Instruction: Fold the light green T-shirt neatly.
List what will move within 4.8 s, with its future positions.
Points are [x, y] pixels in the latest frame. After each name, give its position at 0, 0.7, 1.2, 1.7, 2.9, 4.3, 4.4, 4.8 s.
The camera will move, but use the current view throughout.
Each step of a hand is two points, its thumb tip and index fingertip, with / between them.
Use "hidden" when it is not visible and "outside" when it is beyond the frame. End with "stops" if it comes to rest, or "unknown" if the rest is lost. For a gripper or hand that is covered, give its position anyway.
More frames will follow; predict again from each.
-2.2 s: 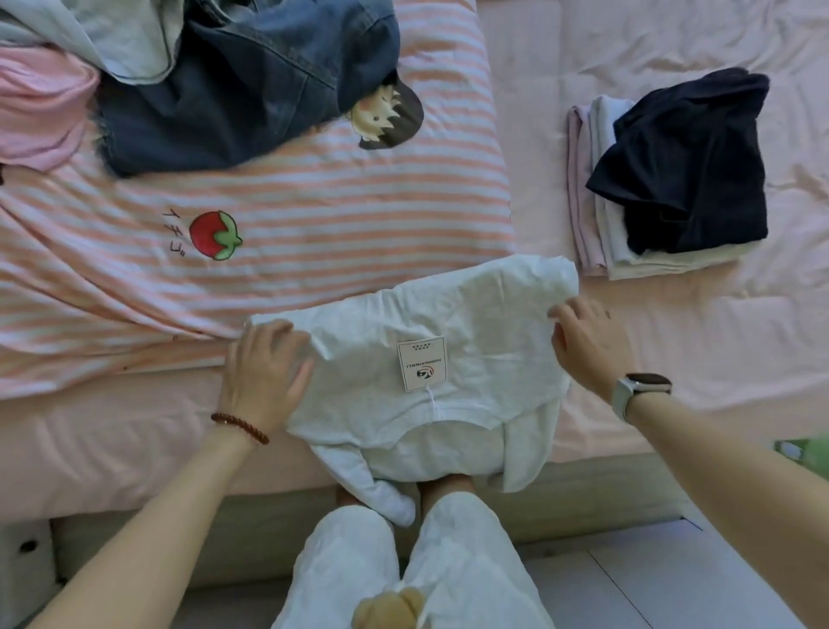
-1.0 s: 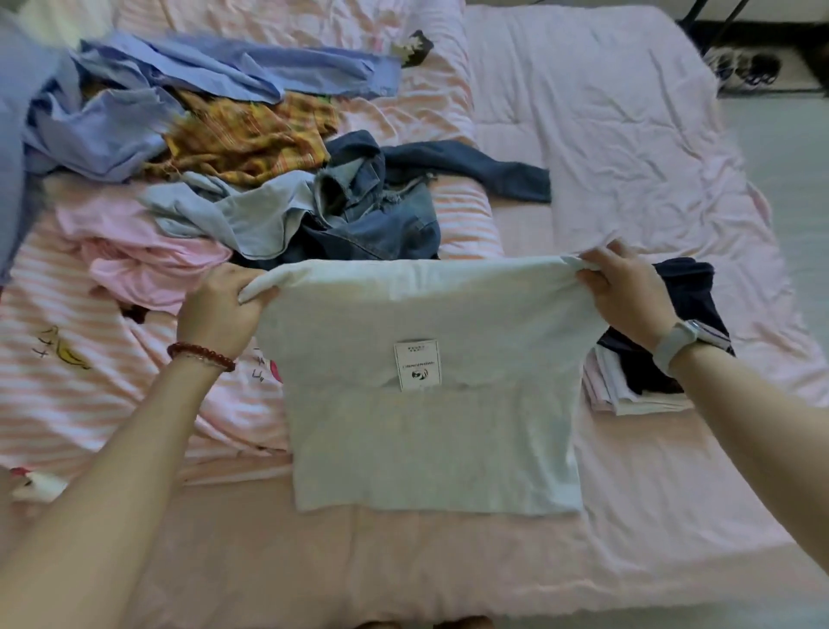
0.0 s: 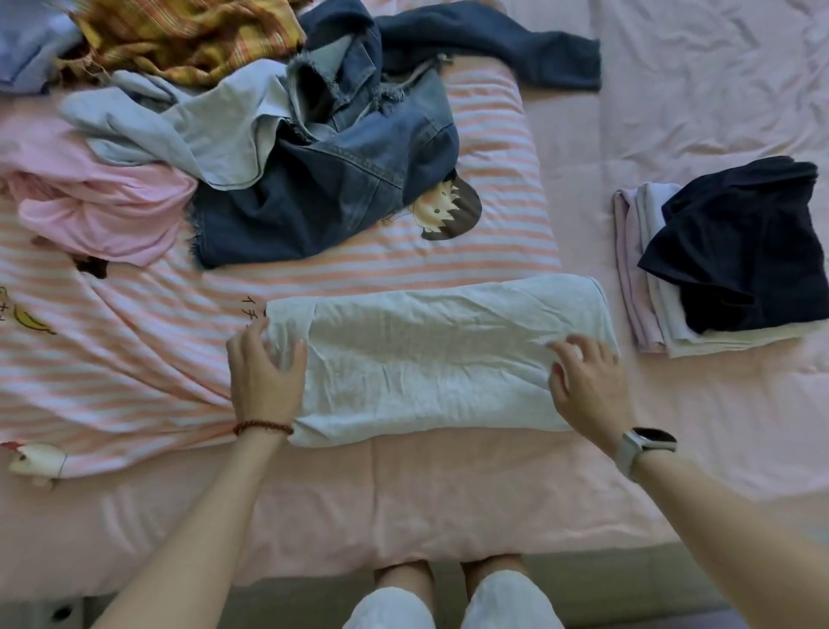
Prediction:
light green T-shirt: [438, 358] [427, 357] [427, 357] [417, 361] [361, 364] [356, 372] stops
left hand: [300, 341]/[270, 324] [217, 315]/[215, 310] [346, 341]/[333, 298] [422, 394]/[407, 347] [263, 368]/[307, 364] [333, 360]/[332, 317] [336, 357]/[329, 316] [344, 354]/[332, 312]
right hand: [559, 368]/[553, 352] [477, 313]/[480, 284] [461, 305]/[460, 271] [592, 338]/[598, 341] [333, 389]/[324, 359] [365, 385]/[358, 344] [373, 384]/[365, 337] [399, 392]/[393, 354]

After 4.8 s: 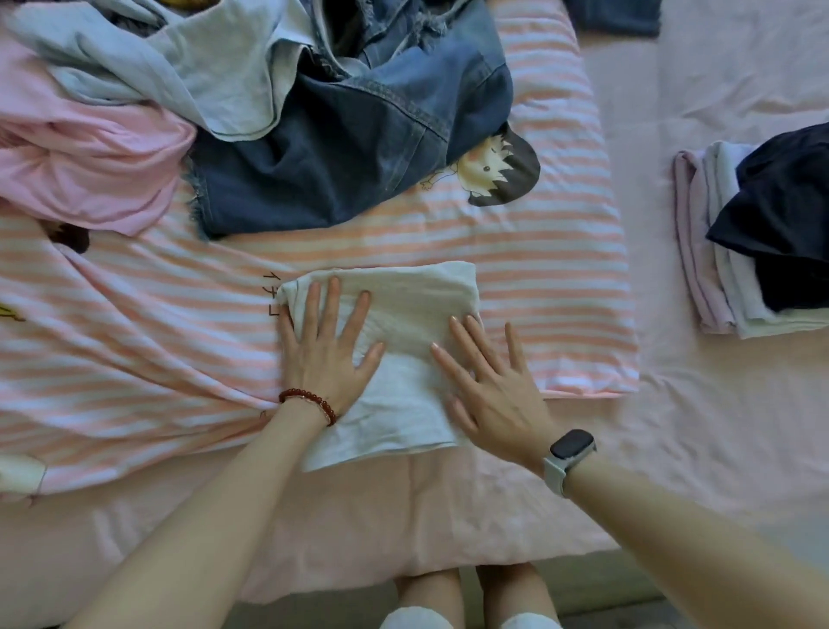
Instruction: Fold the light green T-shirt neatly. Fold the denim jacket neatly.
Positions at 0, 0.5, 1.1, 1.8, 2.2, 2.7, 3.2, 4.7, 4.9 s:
light green T-shirt: [386, 363] [386, 363] [386, 363] [390, 363] [479, 413] outside [810, 225] [824, 221] [824, 221]
left hand: [378, 341]/[361, 292] [388, 340]/[375, 289] [388, 362]/[373, 315] [321, 342]/[303, 325] [397, 390]/[392, 378] [783, 287]/[785, 268] [765, 201]/[718, 188] [337, 271]/[288, 211] [267, 285]/[214, 231]
right hand: [449, 385]/[438, 341] [462, 430]/[446, 388] [431, 323]/[434, 278] [472, 354]/[479, 333] [588, 391]/[593, 366] outside outside [453, 221]/[449, 174] [336, 115]/[367, 34]

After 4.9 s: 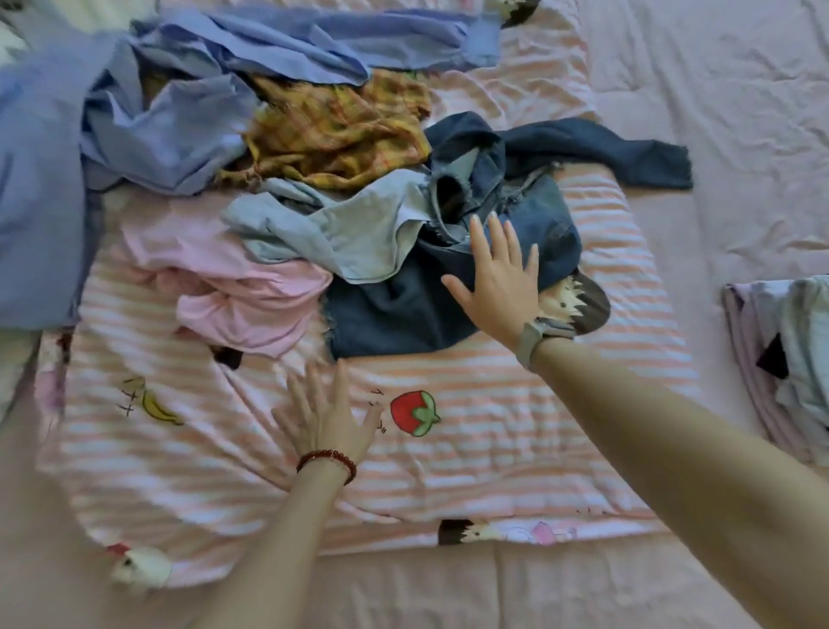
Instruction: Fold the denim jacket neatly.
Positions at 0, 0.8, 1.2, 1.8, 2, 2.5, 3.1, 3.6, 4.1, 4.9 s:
frayed blue denim jacket: [460, 246] [460, 246] [463, 355] [450, 399] [443, 400] [463, 379] hidden hidden [602, 442] [551, 395]
left hand: [376, 400]/[337, 354] [458, 445]/[457, 413] [442, 429]/[447, 447] [377, 468]/[366, 464] [363, 455]/[356, 456] [459, 450]/[448, 439] unknown
right hand: [449, 273]/[476, 219] [529, 507]/[525, 465] [532, 393]/[533, 372] [502, 497]/[523, 436] [476, 528]/[440, 468] [626, 428]/[623, 458] unknown

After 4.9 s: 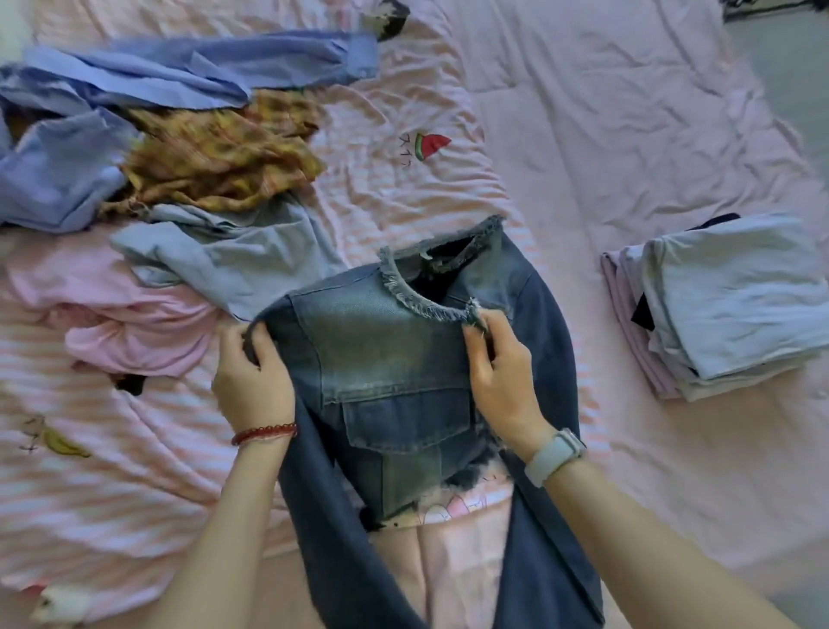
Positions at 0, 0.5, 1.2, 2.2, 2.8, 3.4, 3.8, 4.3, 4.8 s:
frayed blue denim jacket: [421, 370] [413, 349] [413, 365] [415, 353] [411, 355] [411, 368] [400, 372] [434, 347] [480, 319]
left hand: [247, 326]/[253, 335] [401, 439]/[382, 406] [285, 424]/[282, 439] [391, 285]/[390, 280] [374, 338]/[369, 320] [410, 420]/[396, 414] [507, 407]/[506, 362] [555, 382]/[560, 325] [639, 386]/[611, 380]
right hand: [465, 321]/[456, 321] [468, 405]/[466, 402] [539, 418]/[537, 422] [441, 317]/[449, 309] [478, 385]/[477, 365] [521, 439]/[519, 441] [582, 490]/[582, 492] [681, 502]/[669, 491] [710, 487]/[691, 490]

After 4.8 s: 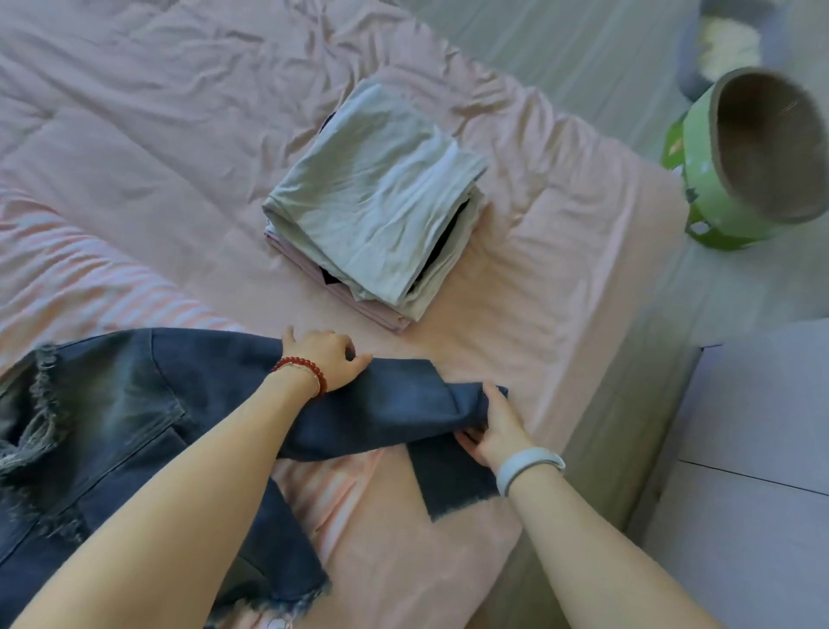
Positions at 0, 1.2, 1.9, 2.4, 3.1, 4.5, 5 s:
frayed blue denim jacket: [110, 454] outside [36, 625] [95, 566] [89, 569] [48, 617] outside
left hand: [366, 346]/[351, 352] outside outside outside outside outside outside
right hand: [478, 382]/[472, 392] outside [208, 534]/[223, 489] [282, 493]/[273, 497] [257, 538]/[257, 527] outside outside

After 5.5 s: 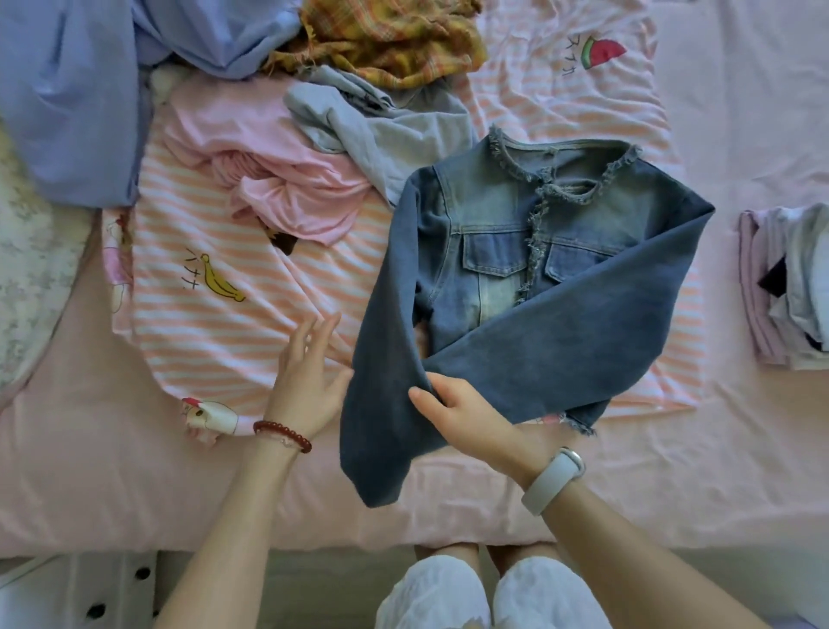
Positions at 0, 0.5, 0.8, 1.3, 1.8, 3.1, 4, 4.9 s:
frayed blue denim jacket: [538, 285] [554, 292] [560, 282] [523, 282] [548, 272] [472, 287] [551, 273] [545, 274]
left hand: [346, 367]/[335, 312] [499, 266]/[490, 268] [552, 244]/[540, 245] [529, 300]/[531, 254] [527, 320]/[526, 287] [416, 311]/[427, 318] [617, 275]/[622, 254] [510, 293]/[498, 287]
right hand: [410, 382]/[409, 400] [574, 379]/[587, 398] [652, 364]/[667, 387] [659, 325]/[673, 312] [653, 309]/[664, 308] [538, 330]/[554, 311] [691, 329]/[690, 323] [710, 264]/[721, 236]

